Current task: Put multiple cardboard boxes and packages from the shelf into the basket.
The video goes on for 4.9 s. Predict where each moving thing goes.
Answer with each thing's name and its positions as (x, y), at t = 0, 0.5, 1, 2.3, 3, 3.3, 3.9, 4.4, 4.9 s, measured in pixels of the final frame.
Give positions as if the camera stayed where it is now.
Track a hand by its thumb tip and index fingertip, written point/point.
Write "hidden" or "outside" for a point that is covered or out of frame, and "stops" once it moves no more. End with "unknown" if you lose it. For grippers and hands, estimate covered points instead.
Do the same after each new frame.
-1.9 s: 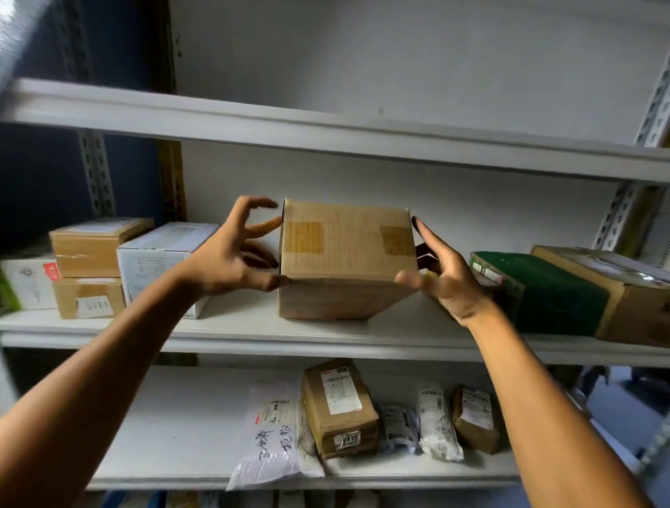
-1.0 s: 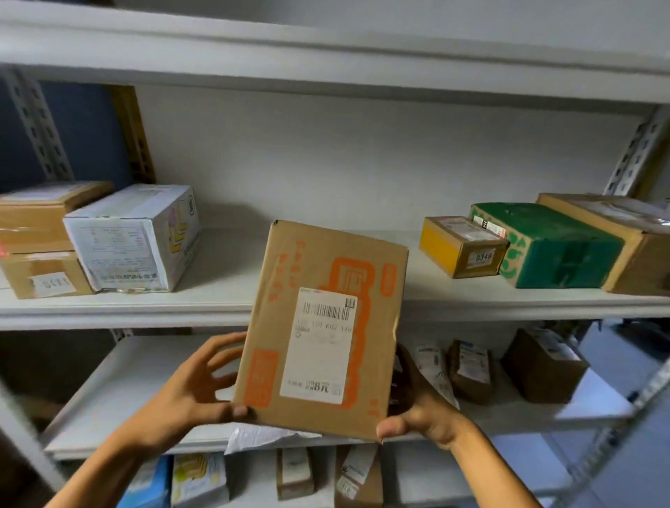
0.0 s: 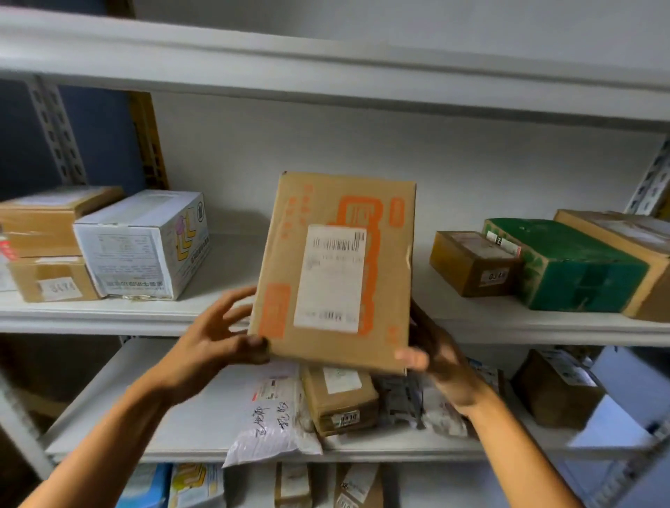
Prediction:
large brown box with orange print: (337, 272) (342, 246) (321, 241) (321, 241) (321, 241) (321, 241) (321, 241) (321, 241) hidden
white taped box: (143, 244) (143, 244) (143, 244) (202, 254) (231, 302) (269, 336) (366, 421) outside outside
left hand: (265, 352)/(268, 294) (294, 272)/(289, 245) (190, 258)/(177, 230) (132, 271)/(165, 228) (165, 318)/(199, 246) unknown
right hand: (384, 356)/(394, 288) (370, 267)/(378, 257) (243, 274)/(246, 254) (180, 328)/(229, 291) (231, 302)/(271, 256) unknown

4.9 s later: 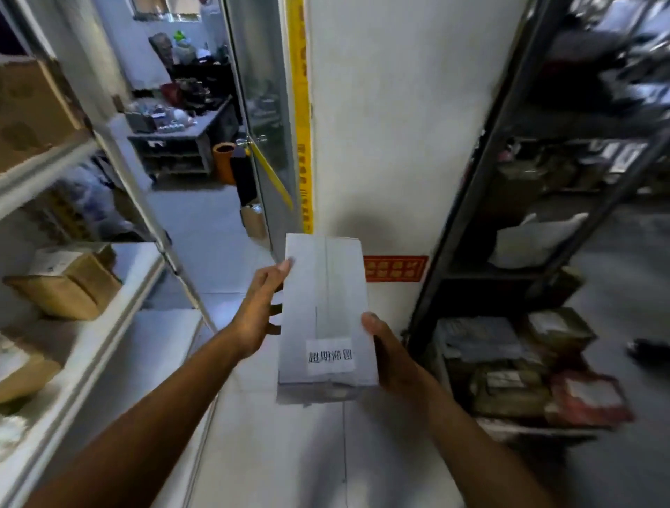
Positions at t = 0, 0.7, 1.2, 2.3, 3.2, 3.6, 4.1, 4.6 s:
white taped box: (326, 317) (470, 288) (555, 314) (542, 347) (576, 319) hidden hidden hidden
left hand: (287, 261)/(293, 277) (459, 271)/(461, 280) (534, 310)/(525, 317) (514, 344)/(522, 344) (565, 404)/(572, 417) (488, 448)/(485, 470) outside outside
right hand: (346, 320)/(340, 336) (485, 301)/(467, 314) (551, 335)/(544, 347) (521, 361)/(532, 377) (541, 405)/(539, 414) (447, 445)/(436, 468) (249, 498)/outside outside

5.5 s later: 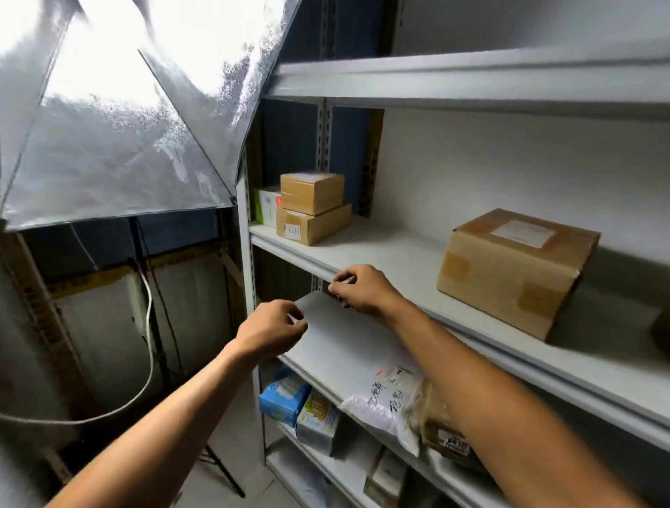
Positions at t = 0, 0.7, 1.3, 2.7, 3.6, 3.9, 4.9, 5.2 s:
small brown box with large shipping label: (312, 193) (304, 185) (347, 187) outside hidden hidden hidden hidden
left hand: (306, 319)/(305, 319) (299, 180)/(295, 178) (327, 209)/(326, 188) outside unknown
right hand: (329, 285)/(331, 282) (307, 192)/(324, 183) (358, 197)/(371, 197) unknown

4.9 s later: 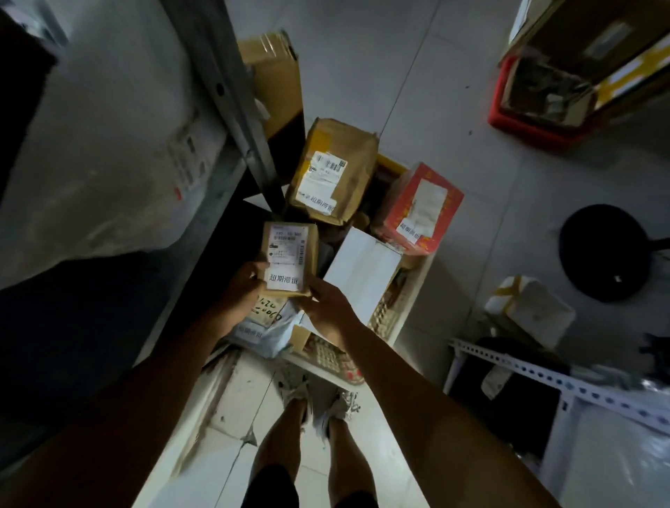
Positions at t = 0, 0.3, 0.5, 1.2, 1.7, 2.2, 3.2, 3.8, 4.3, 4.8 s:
left hand: (262, 284)/(270, 270) (263, 344)/(266, 336) (245, 430)/(249, 412) outside unknown
right hand: (293, 301)/(295, 282) (320, 315)/(321, 309) (292, 348)/(285, 335) outside unknown

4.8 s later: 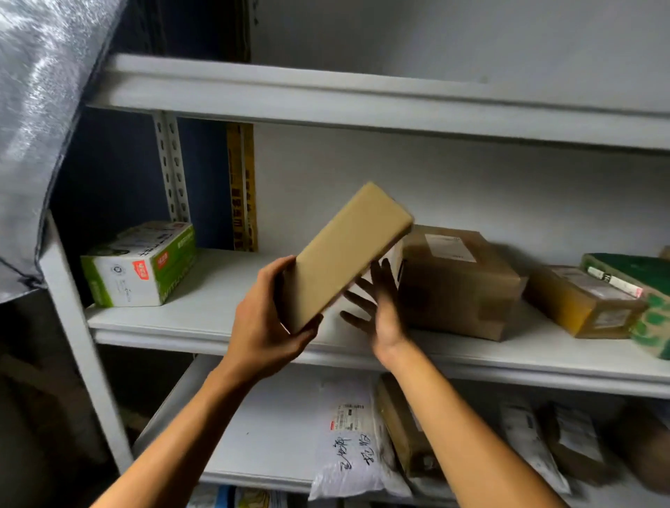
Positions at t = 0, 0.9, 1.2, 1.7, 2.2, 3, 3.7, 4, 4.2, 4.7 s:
long brown box labeled 0474: (343, 255) (294, 284) (282, 280) (282, 280) (282, 280) (282, 280) hidden hidden hidden hidden
green and white biscuit box: (140, 263) (140, 263) (140, 263) (170, 275) (189, 295) (334, 334) outside hidden hidden hidden
left hand: (321, 320)/(297, 258) (258, 279)/(257, 295) (177, 265)/(129, 247) (188, 286)/(151, 266) (146, 285)/(164, 292) (298, 355)/(300, 346) outside unknown
right hand: (373, 265)/(365, 261) (310, 288)/(309, 281) (303, 283)/(297, 281) (202, 302)/(225, 284) (212, 300)/(227, 275) (372, 337)/(382, 304) outside unknown

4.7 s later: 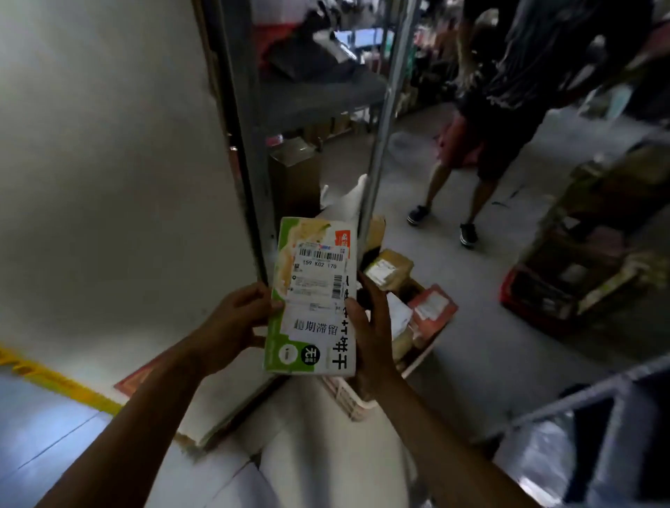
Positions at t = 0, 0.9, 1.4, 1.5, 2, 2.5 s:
green and white biscuit box: (312, 296) (381, 279) (338, 293) (335, 295) (338, 294) (339, 299)
left hand: (286, 314)/(276, 308) (366, 288)/(364, 291) (324, 306)/(325, 313) (319, 310)/(321, 315) (328, 303)/(323, 308) (325, 314)/(331, 306)
right hand: (343, 295)/(354, 272) (379, 303)/(399, 293) (330, 316)/(349, 316) (325, 318)/(344, 317) (327, 311)/(345, 315) (333, 321)/(347, 318)

